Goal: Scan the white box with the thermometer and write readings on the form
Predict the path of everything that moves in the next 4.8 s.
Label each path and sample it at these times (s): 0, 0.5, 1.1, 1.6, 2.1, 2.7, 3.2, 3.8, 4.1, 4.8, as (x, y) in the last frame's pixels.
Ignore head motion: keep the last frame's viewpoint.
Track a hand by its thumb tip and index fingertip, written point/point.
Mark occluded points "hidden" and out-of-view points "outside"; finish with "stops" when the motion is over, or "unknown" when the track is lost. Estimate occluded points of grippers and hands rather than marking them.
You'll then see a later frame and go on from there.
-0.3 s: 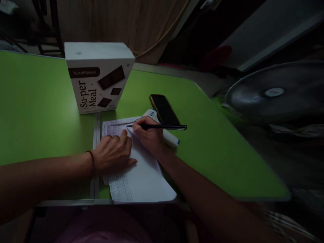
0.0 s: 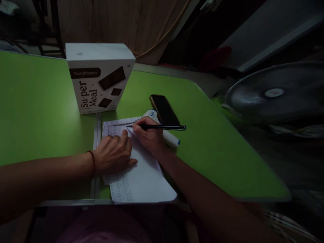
white Super Meal box: (99, 80) (99, 80) (99, 80) (99, 80) (94, 84) (121, 103) (120, 109) stops
black pen: (157, 127) (158, 127) (163, 128) (149, 145) (150, 155) stops
white and blue infrared thermometer: (164, 132) (164, 132) (164, 132) (164, 132) (164, 132) (164, 132) (156, 122) (166, 129) (162, 130) (164, 133)
left hand: (134, 161)/(126, 141) (134, 161)/(126, 141) (134, 161)/(125, 142) (132, 163)/(123, 147) (93, 101)/(73, 76) (109, 116)/(106, 108) (108, 130)/(110, 109) (112, 133)/(112, 114) (112, 134)/(112, 115) unknown
right hand: (134, 125)/(135, 128) (135, 125)/(136, 128) (136, 124)/(137, 127) (143, 127)/(128, 122) (128, 157)/(124, 129) (137, 154)/(128, 126) (149, 127)/(154, 127) (152, 118)/(139, 122) (149, 119)/(138, 124) (149, 126)/(137, 124)

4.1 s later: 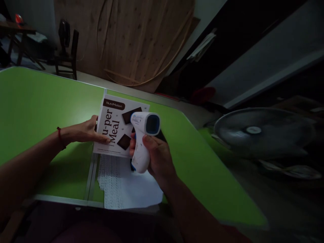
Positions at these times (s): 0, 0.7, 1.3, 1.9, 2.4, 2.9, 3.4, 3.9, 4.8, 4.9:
white Super Meal box: (120, 127) (121, 126) (121, 125) (109, 102) stops
black pen: (132, 166) (132, 166) (132, 166) (132, 166) (134, 140) (147, 147) (149, 150) (145, 149) stops
white and blue infrared thermometer: (143, 138) (145, 141) (150, 140) (144, 137) stops
right hand: (140, 134)/(132, 138) (139, 139)/(132, 138) (135, 138)/(145, 147) (128, 149)/(130, 147) (133, 140)/(127, 131) (140, 137)/(137, 138) (129, 143)/(131, 143) (127, 142)/(128, 144) stops

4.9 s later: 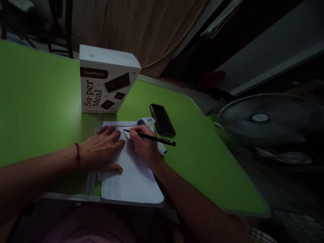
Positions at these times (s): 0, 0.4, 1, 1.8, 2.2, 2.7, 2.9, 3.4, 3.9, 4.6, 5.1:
white Super Meal box: (107, 81) (107, 81) (107, 81) (107, 81) (107, 81) (107, 81) (107, 81) (108, 81) (129, 107) (128, 110) (128, 110)
black pen: (150, 138) (151, 138) (151, 137) (152, 138) (152, 138) (142, 141) (140, 143) (140, 157) stops
white and blue infrared thermometer: (150, 126) (150, 126) (150, 126) (150, 126) (150, 126) (150, 126) (150, 126) (150, 126) (157, 128) (200, 122) (162, 123)
left hand: (120, 170)/(119, 148) (120, 170)/(119, 147) (120, 170)/(119, 147) (120, 170)/(120, 147) (120, 170)/(119, 147) (119, 162)/(118, 146) (104, 103)/(99, 93) (99, 100)/(89, 88) (116, 119)/(112, 116) (117, 127)/(117, 116) (116, 129)/(116, 114)
right hand: (130, 131)/(131, 133) (130, 132)/(131, 134) (131, 131)/(132, 133) (132, 131)/(133, 133) (133, 131)/(133, 133) (136, 130)/(129, 125) (139, 133)/(127, 126) (137, 134)/(128, 129) (146, 130)/(153, 126) (186, 125)/(164, 118) (149, 126)/(142, 126)

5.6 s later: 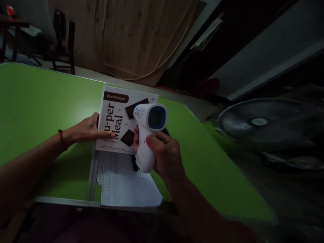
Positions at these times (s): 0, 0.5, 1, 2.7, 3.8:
white Super Meal box: (125, 120) (126, 120) (126, 120) (107, 99) (107, 99)
black pen: (135, 163) (135, 163) (135, 163) (142, 140) (145, 147)
right hand: (140, 136)/(137, 139) (140, 135)/(136, 140) (147, 136)/(142, 138) (135, 139)/(141, 127) (128, 141)/(129, 144)

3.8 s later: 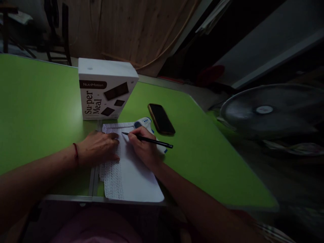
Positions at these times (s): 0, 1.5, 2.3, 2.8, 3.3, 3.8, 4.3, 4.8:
black pen: (148, 140) (149, 140) (149, 140) (151, 140) (151, 139) (151, 141) (133, 148) (140, 152)
left hand: (117, 157)/(112, 150) (116, 157)/(113, 149) (117, 158)/(112, 150) (116, 157)/(112, 150) (116, 158)/(111, 150) (115, 157)/(112, 150) (108, 111)/(99, 106) (99, 110)/(89, 94)
right hand: (130, 134)/(131, 137) (131, 134)/(132, 138) (132, 135)/(133, 138) (133, 133)/(134, 137) (133, 133)/(134, 137) (134, 134)/(135, 137) (139, 138)/(129, 136) (141, 134)/(151, 131)

